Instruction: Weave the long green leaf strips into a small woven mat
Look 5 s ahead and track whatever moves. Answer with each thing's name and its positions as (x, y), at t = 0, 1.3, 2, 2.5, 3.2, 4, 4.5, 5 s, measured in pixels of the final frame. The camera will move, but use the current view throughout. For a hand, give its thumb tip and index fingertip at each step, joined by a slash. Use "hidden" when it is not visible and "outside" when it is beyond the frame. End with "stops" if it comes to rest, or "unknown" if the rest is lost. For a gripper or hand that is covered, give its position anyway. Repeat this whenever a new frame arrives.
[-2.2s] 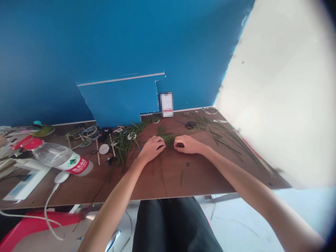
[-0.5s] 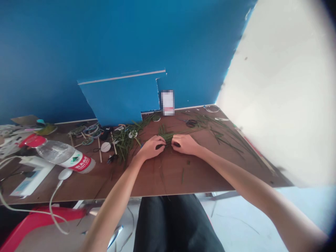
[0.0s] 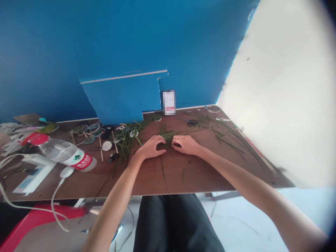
left hand: (166, 151)/(167, 145) (164, 144)/(165, 147) (161, 147)/(161, 147) (160, 147)/(160, 148) (157, 150)/(159, 145) (159, 151)/(160, 146) (161, 152)/(160, 146) (162, 152)/(160, 146)

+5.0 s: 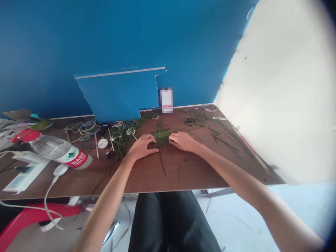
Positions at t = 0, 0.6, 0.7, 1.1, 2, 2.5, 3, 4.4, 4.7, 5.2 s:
left hand: (159, 150)/(157, 144) (156, 145)/(156, 144) (154, 144)/(156, 144) (154, 148)/(156, 144) (154, 145)/(157, 143) (154, 144)/(158, 143) (155, 143)/(158, 143) (163, 141)/(163, 139) stops

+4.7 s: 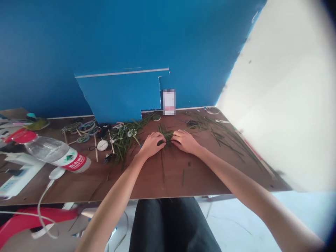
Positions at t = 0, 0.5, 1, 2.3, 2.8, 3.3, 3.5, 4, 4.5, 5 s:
right hand: (173, 141)/(172, 141) (172, 140)/(173, 142) (172, 141)/(173, 139) (174, 145)/(168, 149) (176, 146)/(168, 152) (177, 147)/(168, 153) (177, 146)/(168, 153) (175, 140)/(169, 140) (172, 142)/(172, 142) (172, 141)/(172, 142)

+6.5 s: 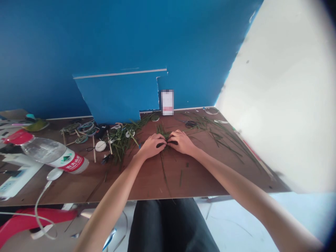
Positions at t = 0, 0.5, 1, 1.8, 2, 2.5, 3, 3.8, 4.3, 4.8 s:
left hand: (165, 144)/(167, 145) (167, 144)/(166, 144) (166, 143)/(166, 144) (158, 146)/(161, 145) (160, 147)/(161, 146) (165, 149)/(167, 149) (165, 148)/(167, 148) (165, 147)/(167, 147) (161, 145)/(164, 145) (157, 151)/(157, 148)

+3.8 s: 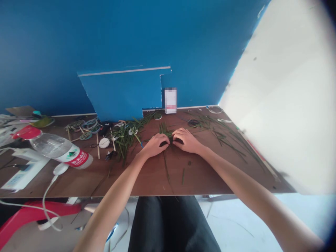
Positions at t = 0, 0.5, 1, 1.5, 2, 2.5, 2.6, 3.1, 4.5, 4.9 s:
left hand: (168, 145)/(170, 145) (163, 143)/(166, 143) (159, 149)/(159, 146) (157, 147)/(159, 146) (158, 152)/(156, 149) (158, 151)/(156, 148) (157, 151)/(156, 148) (157, 150)/(156, 147) (153, 148)/(157, 145) (158, 149)/(157, 145)

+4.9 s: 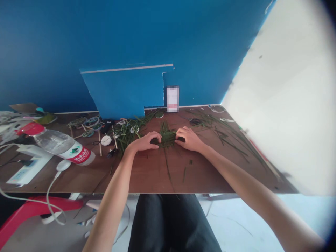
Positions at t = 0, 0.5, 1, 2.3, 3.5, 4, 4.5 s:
left hand: (159, 147)/(159, 144) (160, 143)/(160, 142) (161, 141)/(162, 140) (158, 146)/(163, 141) (168, 144)/(164, 140) (168, 143)/(164, 140) (167, 139)/(167, 138)

